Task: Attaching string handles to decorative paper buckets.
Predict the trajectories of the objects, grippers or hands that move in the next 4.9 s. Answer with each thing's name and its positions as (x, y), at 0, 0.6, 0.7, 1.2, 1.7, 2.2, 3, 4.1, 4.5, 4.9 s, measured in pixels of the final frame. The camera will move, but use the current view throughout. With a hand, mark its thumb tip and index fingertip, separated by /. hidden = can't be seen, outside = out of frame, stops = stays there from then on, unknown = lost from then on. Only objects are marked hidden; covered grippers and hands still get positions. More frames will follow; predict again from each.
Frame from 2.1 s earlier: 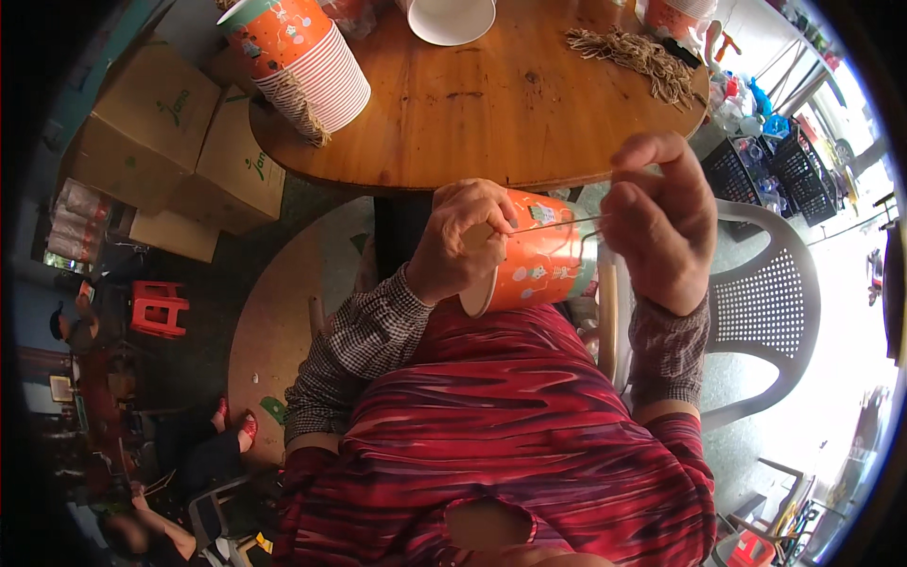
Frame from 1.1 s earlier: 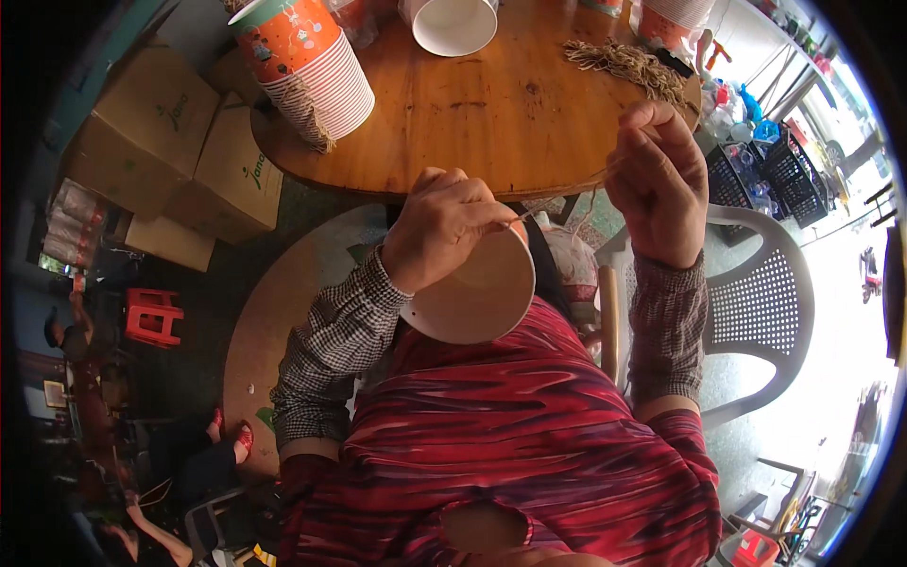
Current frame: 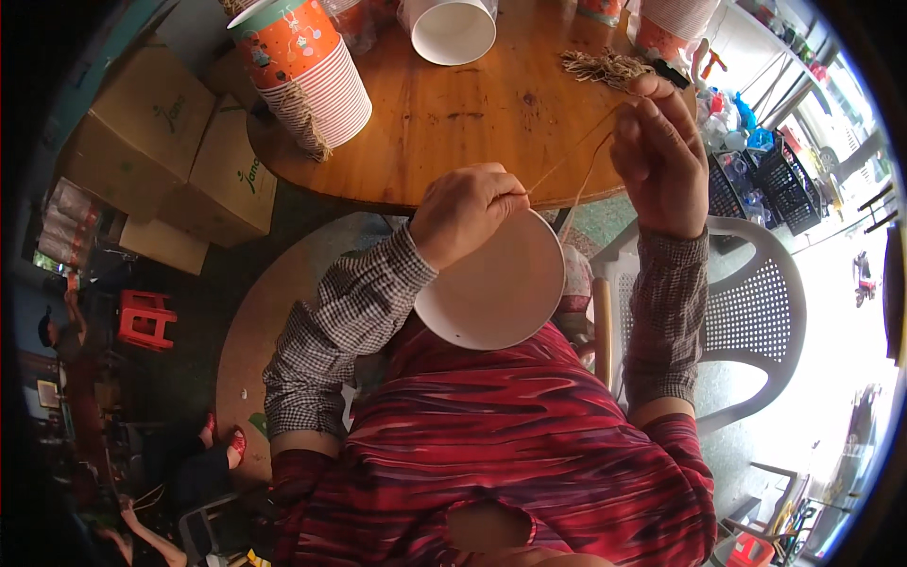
orange decorated paper bucket: (490, 279) (479, 260) (479, 260) (479, 260) (479, 260) (479, 260) (479, 260) (481, 252) (490, 241) (484, 264)
twine string handle: (581, 145) (518, 162) (520, 171) (503, 237) (496, 266) (482, 272) (501, 293) (497, 176) (501, 197) (506, 220)
left hand: (523, 205)/(517, 197) (502, 167)/(495, 143) (520, 182)/(522, 161) (486, 245)/(486, 246) (487, 276)/(488, 271) (429, 252)/(457, 272) (498, 294)/(488, 291) (420, 300)/(440, 269) (441, 277)/(441, 267) (452, 252)/(462, 238)
right hand: (649, 103)/(632, 84) (545, 129)/(537, 118) (542, 136)/(532, 125) (580, 191)/(571, 180) (501, 276)/(496, 261) (510, 275)/(507, 277) (509, 307)/(510, 295) (516, 189)/(515, 182) (517, 164)/(515, 161) (531, 234)/(533, 228)

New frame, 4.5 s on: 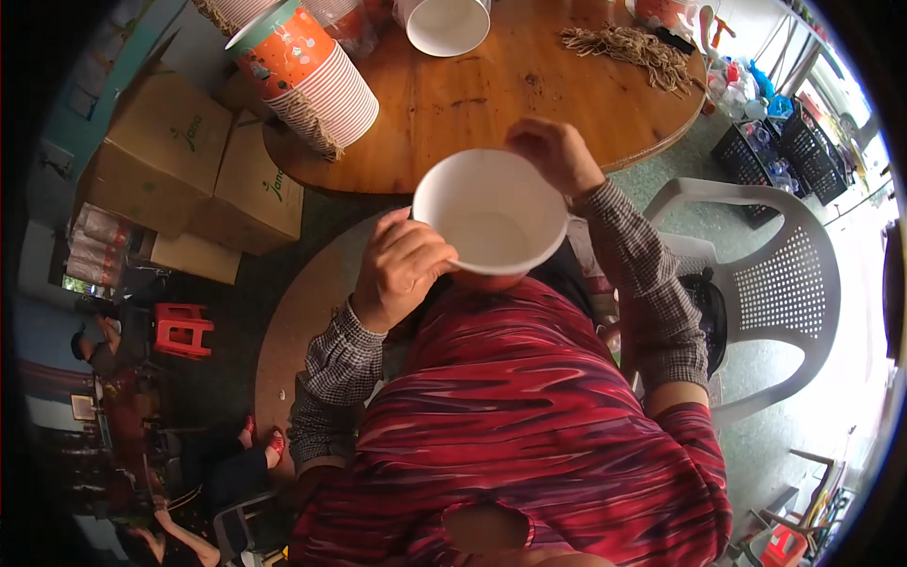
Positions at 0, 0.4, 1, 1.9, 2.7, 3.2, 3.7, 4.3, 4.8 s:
orange decorated paper bucket: (490, 217) (481, 238) (486, 239) (478, 260) (480, 258) (481, 255) (484, 254) (497, 257) (485, 262)
twine string handle: (499, 172) (506, 195) (510, 191) (525, 191) (497, 197) (493, 231) (489, 227) (513, 229) (504, 205)
left hand: (449, 259)/(446, 248) (455, 232)/(464, 217) (467, 221)/(469, 216) (431, 214)/(437, 215) (457, 224)/(459, 220) (471, 225)/(472, 219) (476, 227)/(477, 221) (489, 237)/(486, 239) (473, 215)/(467, 217)
right hand: (519, 142)/(516, 139) (533, 207)/(534, 200) (545, 186)/(543, 193) (539, 191)/(537, 198) (524, 204)/(526, 202) (509, 249)/(516, 241) (503, 245)/(508, 234) (567, 196)/(565, 191) (491, 187)/(490, 187)

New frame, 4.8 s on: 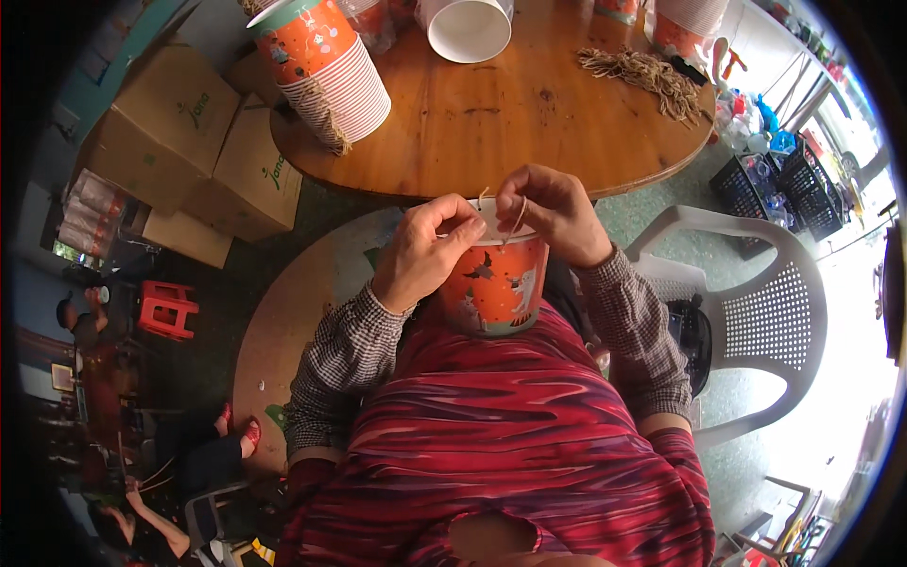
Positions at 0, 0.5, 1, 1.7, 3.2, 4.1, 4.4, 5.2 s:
orange decorated paper bucket: (493, 274) (475, 274) (471, 277) (483, 264) (480, 271) (498, 273) stops
twine string handle: (516, 218) (474, 220) (478, 204) (483, 205) (476, 222) (489, 205) (485, 210) (492, 220)
left hand: (484, 225)/(477, 226) (454, 212)/(447, 195) (464, 226)/(459, 212) (469, 210)/(479, 221) (457, 203)/(472, 210) (490, 218)/(495, 215) (480, 212)/(483, 213) (481, 219)/(484, 216)
right hand: (505, 199)/(503, 199) (480, 212)/(473, 206) (482, 190)/(480, 197) (511, 193)/(506, 185) (514, 243)/(510, 230) (501, 206)/(499, 204) (497, 221)/(500, 215) (506, 220)/(505, 208)

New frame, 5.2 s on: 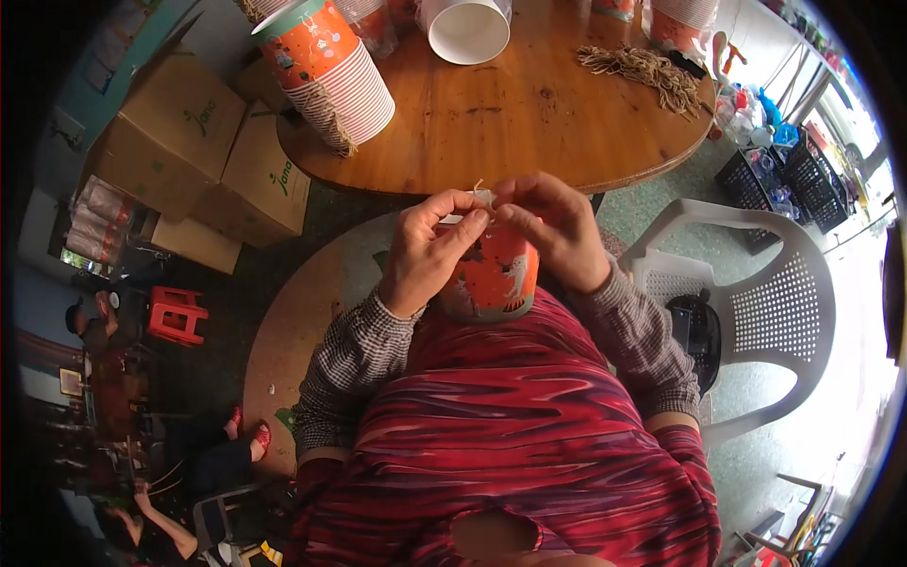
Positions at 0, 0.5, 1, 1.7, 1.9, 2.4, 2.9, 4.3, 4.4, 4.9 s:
left hand: (482, 210)/(484, 208) (486, 204)/(498, 202) (488, 194)/(489, 201) (487, 204)/(493, 211) (476, 183)/(491, 192) (498, 204)/(512, 204) (480, 201)/(492, 200) (479, 205)/(480, 195) (475, 201)/(476, 195) (467, 201)/(485, 206)
right hand: (505, 211)/(505, 200) (498, 198)/(493, 193) (492, 215)/(493, 205) (538, 197)/(541, 188) (533, 230)/(525, 216) (512, 194)/(514, 183) (506, 206)/(499, 204) (503, 222)/(504, 214) (501, 225)/(504, 216) (494, 210)/(491, 204)

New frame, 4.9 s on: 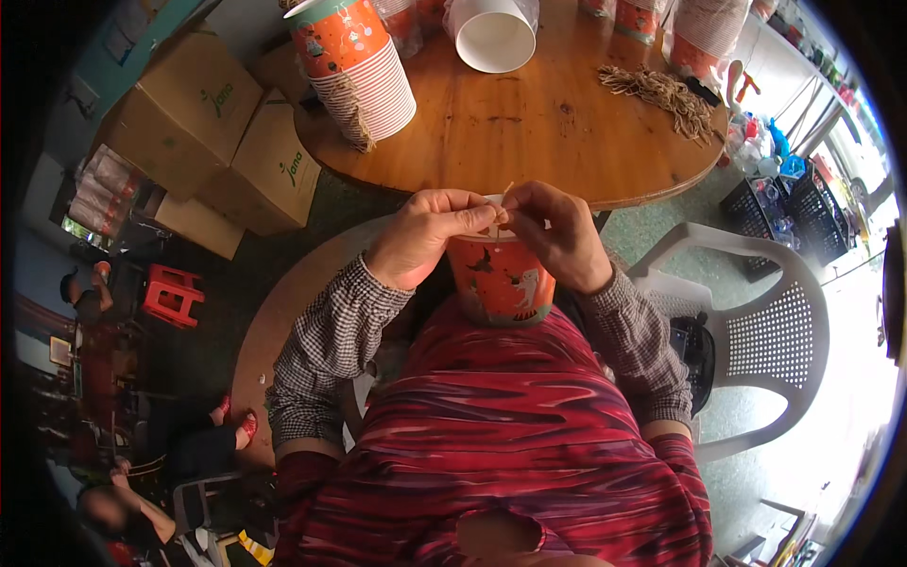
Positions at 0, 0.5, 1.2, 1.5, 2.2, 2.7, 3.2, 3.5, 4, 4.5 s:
twine string handle: (497, 218) (503, 218) (515, 217) (511, 233) (521, 220) (525, 228) (543, 220) (553, 231) (514, 219) (525, 219)
left hand: (489, 207)/(505, 213) (491, 198)/(511, 199) (506, 226)/(500, 230) (510, 244)/(503, 243) (520, 224)/(515, 208) (519, 237)/(514, 230) (503, 247)/(498, 243) (513, 243)/(514, 235) (514, 243)/(516, 232) (501, 249)/(494, 246)
right hand: (513, 218)/(510, 212) (521, 213)/(520, 202) (536, 211)/(537, 203) (527, 211)/(531, 204) (530, 208)/(532, 204) (537, 224)/(540, 194) (614, 180)/(611, 179) (617, 179)/(606, 173) (536, 187)/(527, 176) (566, 175)/(561, 167)

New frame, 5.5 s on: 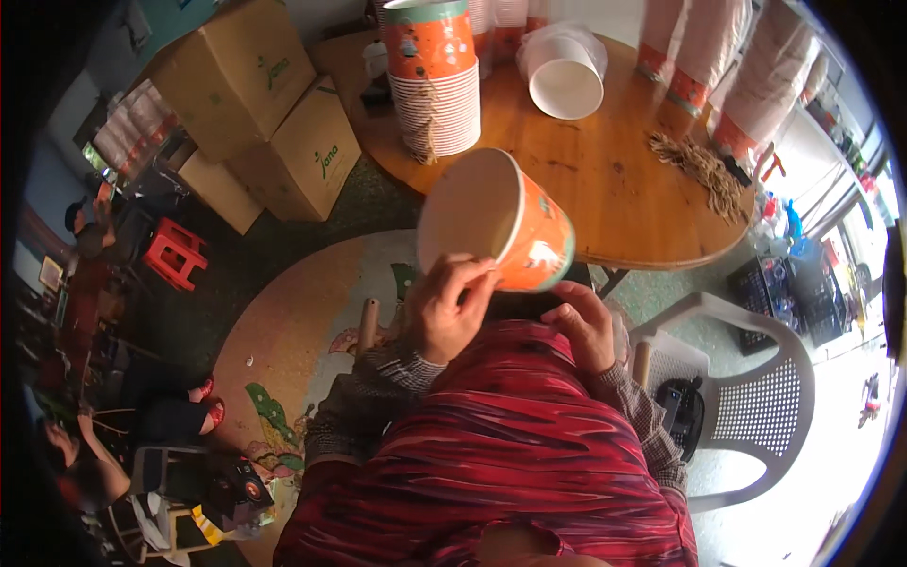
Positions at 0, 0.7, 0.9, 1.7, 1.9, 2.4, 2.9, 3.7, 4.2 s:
orange decorated paper bucket: (496, 224) (490, 257) (486, 262) (488, 243) (482, 237) (500, 212) outside (427, 34) (429, 39)
twine string handle: hidden (555, 308) (532, 322) (503, 217) (500, 201) (595, 201) (527, 144) (434, 83) (435, 90)
left hand: (495, 275)/(487, 261) (421, 230)/(417, 220) (413, 227)/(414, 226) (397, 233)/(406, 228) (395, 235)/(409, 229) (430, 237)/(442, 231) (452, 255)/(461, 257) (469, 266)/(474, 272) (474, 274)/(477, 280)
right hand: (565, 304)/(561, 287) (572, 284)/(569, 283) (562, 284)/(562, 281) (557, 264)/(556, 258) (558, 263)/(557, 258) (564, 245)/(559, 246) outside outside (467, 2)/outside

